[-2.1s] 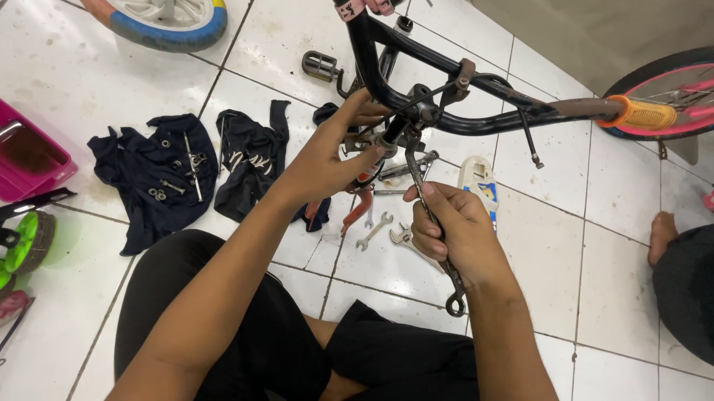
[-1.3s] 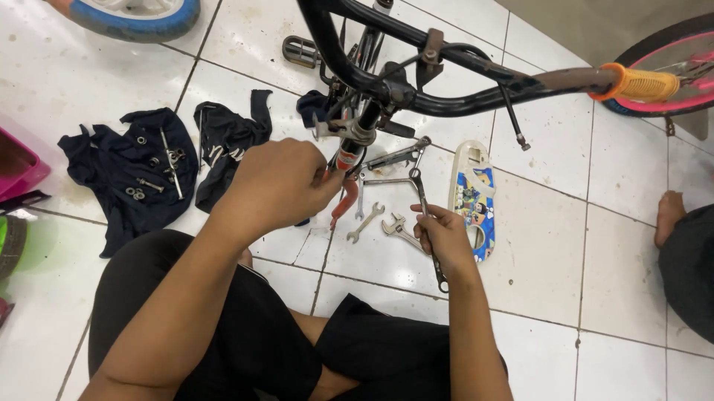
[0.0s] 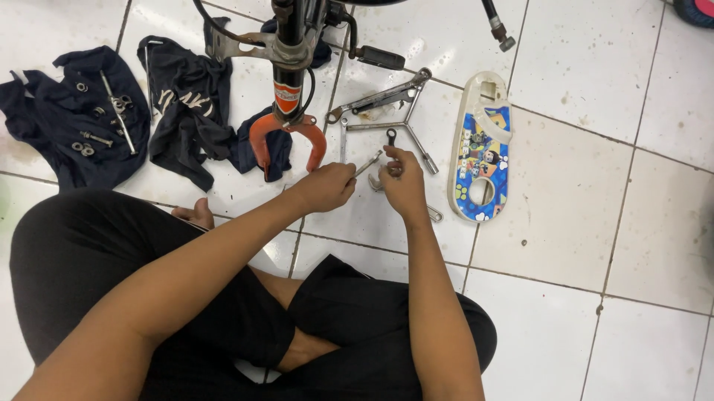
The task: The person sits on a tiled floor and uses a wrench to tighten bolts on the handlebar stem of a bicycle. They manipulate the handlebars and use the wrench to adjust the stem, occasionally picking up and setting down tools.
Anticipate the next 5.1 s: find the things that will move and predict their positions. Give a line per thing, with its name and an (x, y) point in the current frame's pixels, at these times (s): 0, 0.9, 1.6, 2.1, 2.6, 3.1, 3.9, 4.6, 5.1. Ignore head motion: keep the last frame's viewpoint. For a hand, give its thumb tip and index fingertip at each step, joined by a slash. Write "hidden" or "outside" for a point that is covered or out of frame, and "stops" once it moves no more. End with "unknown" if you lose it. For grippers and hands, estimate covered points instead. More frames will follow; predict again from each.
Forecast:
dark double-ended ring wrench: (398, 169) (372, 186) stops
silver open-end wrench: (364, 168) (392, 163) (398, 135) (342, 54) (337, 40) (385, 103) (341, 98) (400, 77) (335, 87)
small bicycle frame with black handlebar: (295, 28) (295, 28) (295, 28) outside outside outside outside outside outside
left hand: (350, 181)/(346, 187) (385, 169)/(387, 151) (316, 165)/(294, 163) (230, 38)/outside (224, 7)/outside outside (229, 54)/(260, 110) outside outside
right hand: (382, 172)/(385, 150) (397, 160)/(400, 158) (401, 155)/(400, 144) (327, 65)/(328, 84) (326, 56)/(319, 55) (351, 94)/(356, 100) (351, 81)/(353, 109) (355, 103)/(365, 94) (308, 91)/(303, 128)

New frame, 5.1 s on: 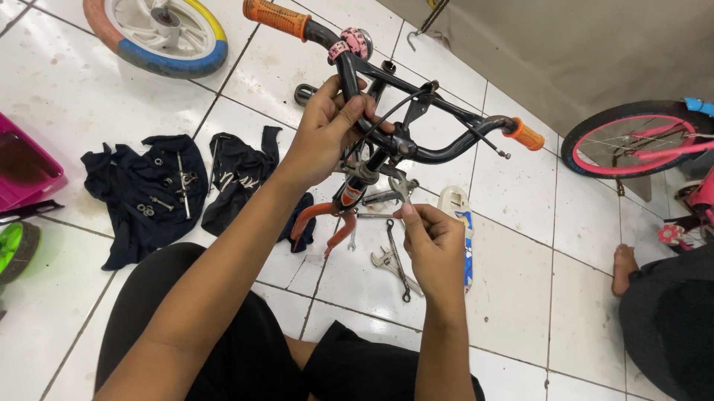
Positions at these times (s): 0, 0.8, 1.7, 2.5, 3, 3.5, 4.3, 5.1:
silver open-end wrench: (407, 200) (402, 180) (409, 176) (410, 189) (406, 183) (444, 207) (417, 178) (401, 181)
right hand: (407, 205)/(394, 221) (408, 189)/(399, 201) (411, 182)/(412, 194) (379, 159)/(387, 168) (382, 157)/(385, 165) (396, 169)/(426, 158) (394, 148)/(400, 143) (387, 150)/(389, 168)

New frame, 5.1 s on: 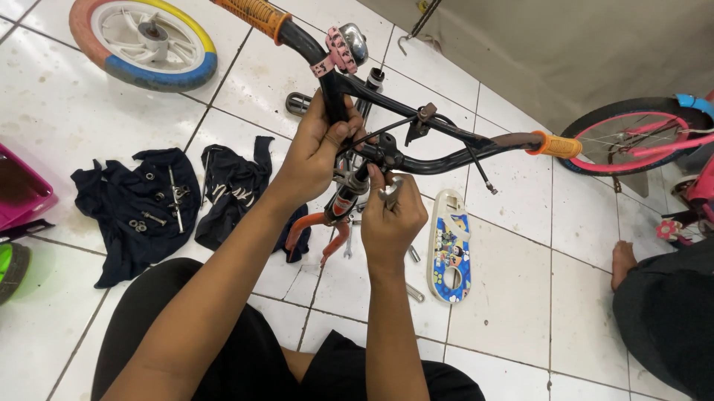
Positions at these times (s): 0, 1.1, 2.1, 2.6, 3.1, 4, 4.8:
silver open-end wrench: (390, 196) (396, 197) (403, 200) (385, 188) (379, 187) (387, 188) (384, 183)
left hand: (347, 119)/(355, 109) (346, 119)/(354, 111) (346, 119)/(353, 110) (347, 119)/(356, 109) (346, 122)/(360, 94) (344, 120)/(358, 101) (344, 120)/(356, 107)
right hand: (375, 166)/(378, 183) (375, 169)/(363, 175) (373, 169)/(376, 179) (375, 165)/(375, 187) (363, 169)/(367, 183) (373, 169)/(365, 178) (375, 163)/(358, 176)

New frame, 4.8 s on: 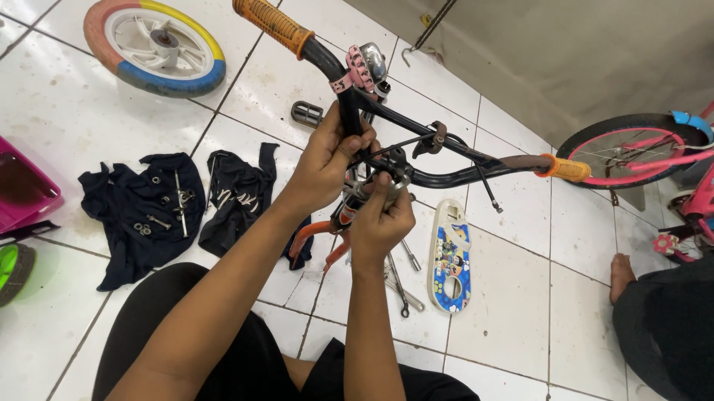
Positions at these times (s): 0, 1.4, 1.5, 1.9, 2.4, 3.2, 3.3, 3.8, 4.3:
silver open-end wrench: (395, 193) (371, 200) (371, 199) (387, 202) (407, 238) (403, 267) (402, 267) (395, 258) (377, 250)
small bicycle frame with black handlebar: (390, 163) (400, 165) (400, 162) (407, 158) (400, 156) (395, 152) (388, 166) stops
left hand: (360, 131)/(372, 119) (354, 130)/(349, 81) (358, 128)/(352, 77) (379, 126)/(385, 88) (381, 123)/(386, 96) (402, 134)/(377, 112) (414, 157)/(397, 127) (411, 265)/(397, 248) (385, 253)/(389, 258)
right hand: (387, 173)/(369, 186) (346, 190)/(361, 194) (346, 187)/(360, 194) (362, 190)/(373, 188) (395, 236)/(401, 236) (408, 273)/(401, 270) (406, 273)/(400, 267) (402, 264)/(395, 261) (424, 264)/(429, 251)

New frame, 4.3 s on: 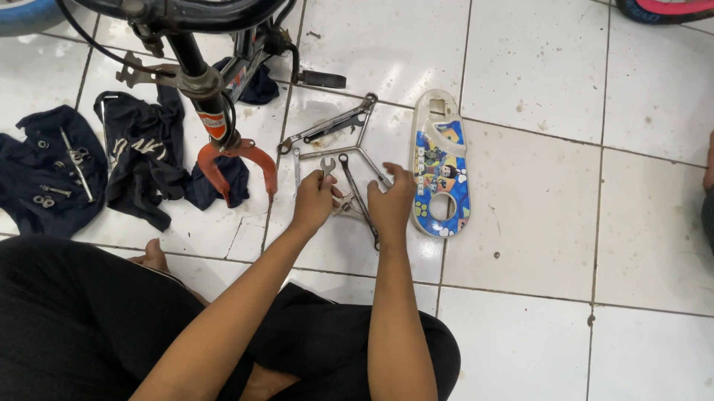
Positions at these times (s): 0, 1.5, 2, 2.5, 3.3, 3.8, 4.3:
silver open-end wrench: (326, 176) (326, 176) (331, 178) (331, 191) stops
Y-shaped socket wrench: (359, 148) (346, 167) stops
black cloth with white lettering: (142, 153) (142, 153) (142, 153) (142, 153) (137, 144) (159, 131) (160, 136)
thin metal rod: hidden hidden hidden hidden outside outside (51, 144)
left hand: (327, 178)/(336, 184) (327, 188)/(322, 174) (323, 186)/(323, 178) (280, 225)/(279, 231) (7, 172)/(21, 174) (42, 168)/(54, 168) (29, 168)/(45, 168)
right hand: (374, 184)/(384, 165) (408, 201)/(445, 186) (348, 202)/(362, 180) (289, 201)/(298, 202) (115, 190)/(118, 155) (144, 150)/(145, 125) (146, 166)/(151, 151)

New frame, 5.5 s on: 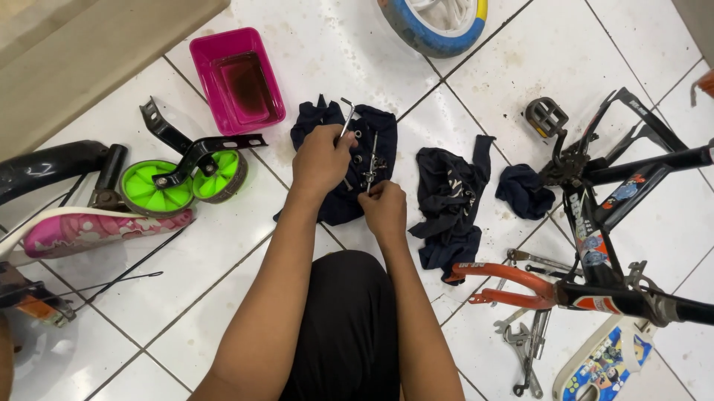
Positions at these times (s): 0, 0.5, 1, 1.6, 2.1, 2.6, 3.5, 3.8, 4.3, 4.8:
thin metal rod: (345, 128) (355, 174) (358, 182) (355, 184) (355, 184) (355, 184) (355, 184) (355, 184) (355, 184) hidden
green training wheel with black bracket: (156, 187) (156, 187) (156, 187) (156, 187) (156, 187) (156, 187) (156, 187) (152, 187) (184, 164) (176, 164)
green training wheel with black bracket: (219, 175) (219, 175) (219, 175) (219, 175) (219, 175) (219, 175) (219, 175) (219, 175) (235, 153) (241, 151)
left hand: (347, 132)/(357, 146) (362, 172)/(367, 171) (354, 165)/(351, 157) (317, 193)/(318, 178) (342, 182)/(344, 166) (337, 180)/(341, 170) (143, 291)/(149, 269) (137, 300)/(141, 279) (137, 298)/(140, 277) (227, 188)/(203, 132)
right hand: (367, 198)/(369, 196) (382, 190)/(387, 185) (373, 186)/(387, 183) (374, 183)/(388, 184) (387, 178)/(386, 185) (384, 182)/(381, 178) (191, 218)/(193, 183) (125, 226)/(111, 190) (155, 200)/(152, 183) (239, 190)/(247, 152)

